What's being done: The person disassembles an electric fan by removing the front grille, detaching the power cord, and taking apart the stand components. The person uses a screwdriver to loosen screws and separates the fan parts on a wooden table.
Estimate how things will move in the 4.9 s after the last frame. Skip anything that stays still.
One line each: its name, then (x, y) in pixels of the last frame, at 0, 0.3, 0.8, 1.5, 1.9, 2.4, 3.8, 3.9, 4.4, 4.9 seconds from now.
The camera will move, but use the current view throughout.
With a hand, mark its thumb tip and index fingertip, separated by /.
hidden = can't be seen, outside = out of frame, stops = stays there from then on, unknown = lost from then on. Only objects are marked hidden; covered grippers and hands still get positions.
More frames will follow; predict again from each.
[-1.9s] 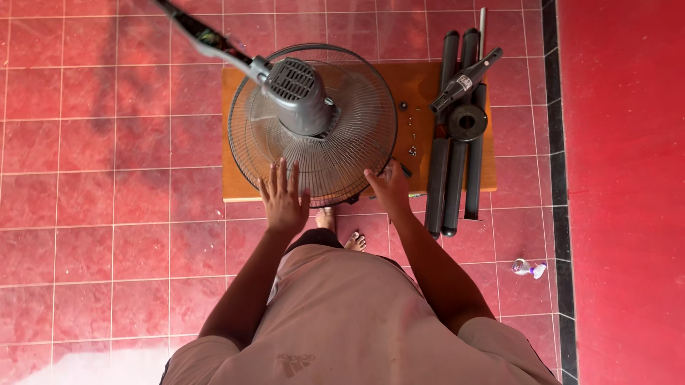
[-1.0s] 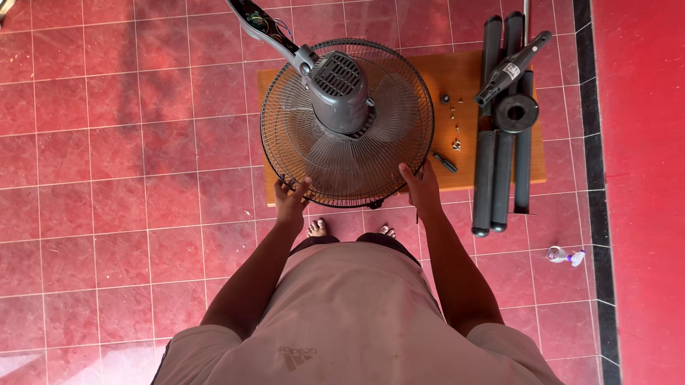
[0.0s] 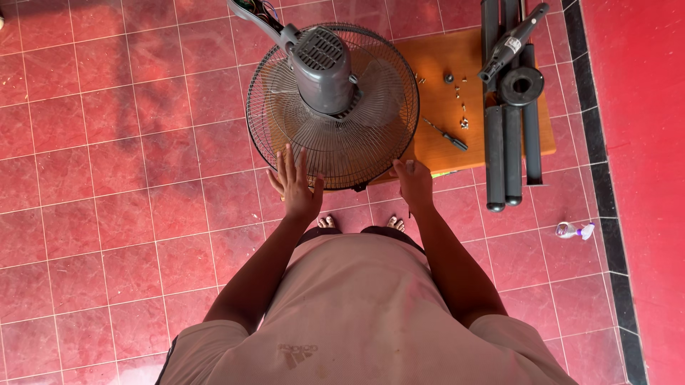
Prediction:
small thin red screwdriver: (409, 207) (401, 207) (383, 212) (351, 211) (359, 206) (380, 194) (376, 184) (376, 185) (367, 189) (366, 191)
left hand: (320, 174)/(302, 148) (333, 199)/(335, 191) (357, 212)/(366, 201) (349, 220)/(353, 212) (361, 222)/(352, 208) (359, 213)/(351, 191) (343, 201)/(345, 194) (342, 199)/(343, 194) (339, 193)/(340, 194) (338, 191)/(341, 195)
right hand: (395, 159)/(396, 171) (405, 182)/(402, 194) (383, 219)/(388, 211) (374, 229)/(372, 225) (364, 214)/(357, 209) (384, 198)/(381, 191) (388, 187)/(386, 179) (388, 186)/(390, 183) (384, 194)/(377, 185) (378, 193)/(376, 186)

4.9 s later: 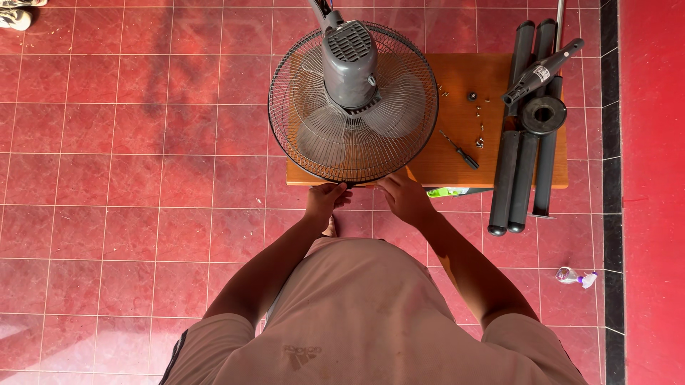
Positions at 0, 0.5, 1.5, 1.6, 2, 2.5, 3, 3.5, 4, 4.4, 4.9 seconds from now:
right hand: (381, 191)/(380, 184) (382, 194)/(380, 185) (371, 193)/(373, 185) (371, 193)/(377, 189) (371, 194)/(373, 190) (370, 195)/(371, 189) (367, 196)/(374, 197) (368, 195)/(368, 190) (367, 195)/(372, 198) (367, 199)/(371, 193) (364, 199)/(370, 200)

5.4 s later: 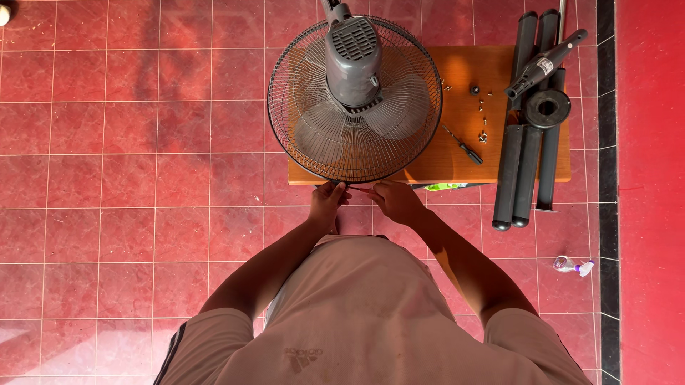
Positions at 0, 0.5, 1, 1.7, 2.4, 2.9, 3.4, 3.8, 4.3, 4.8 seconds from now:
small thin red screwdriver: (365, 189) (365, 192) (364, 190) (366, 191) (362, 191) (363, 191) (363, 187) (363, 192) (345, 200) (320, 189)
left hand: (342, 184)/(345, 190) (343, 187)/(345, 193) (342, 185)/(345, 191) (341, 180)/(346, 189) (341, 180)/(346, 190) (325, 165)/(326, 162) (329, 156)/(331, 152) (331, 160)/(334, 158) (349, 199)/(356, 200) (316, 197)/(315, 191)
right hand: (368, 195)/(376, 195) (368, 197)/(378, 200) (367, 198)/(375, 196) (368, 198)/(379, 201) (367, 196)/(369, 198) (366, 195)/(364, 202) (366, 194)/(366, 190) (367, 201)/(374, 203) (356, 220)/(351, 223) (352, 203)/(348, 199)

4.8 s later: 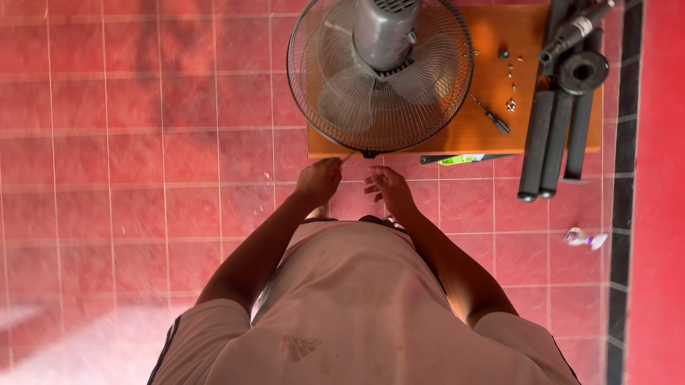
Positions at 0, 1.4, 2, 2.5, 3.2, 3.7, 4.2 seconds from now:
small thin red screwdriver: (342, 161) (364, 167) (399, 167) (400, 166) (389, 165) stops
left hand: (339, 171)/(338, 164) (348, 169)/(352, 178) (366, 154)/(372, 162) (366, 156)/(372, 164) (362, 157)/(366, 165) stops
right hand: (376, 177)/(370, 172) (351, 176)/(354, 164) (409, 175)/(409, 175) (408, 172)/(409, 170) (397, 170)/(396, 167) (396, 166)/(396, 165) (397, 169)/(402, 168)

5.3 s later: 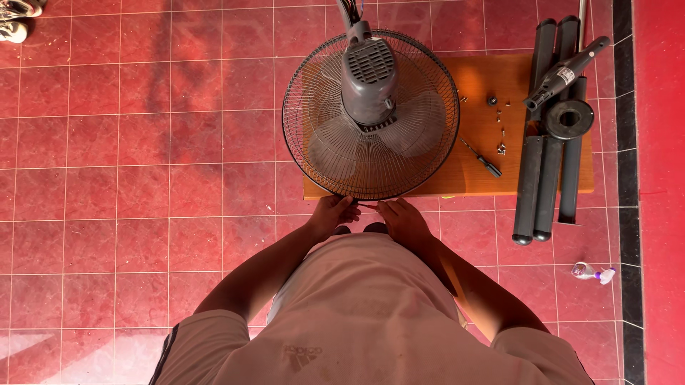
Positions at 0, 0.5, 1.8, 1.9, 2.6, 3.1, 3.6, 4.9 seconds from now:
left hand: (348, 196)/(355, 205) (349, 197)/(355, 206) (319, 157)/(327, 151) (319, 161)/(325, 154) (318, 167)/(327, 163) (323, 170)/(324, 160) (324, 170)/(328, 163) (321, 170)/(320, 164)
right hand: (382, 217)/(381, 207) (379, 216)/(382, 212) (379, 209)/(382, 207) (378, 211)/(381, 208) (377, 222)/(378, 217) (375, 221)/(376, 216) (378, 217)/(379, 214) (368, 220)/(374, 217)

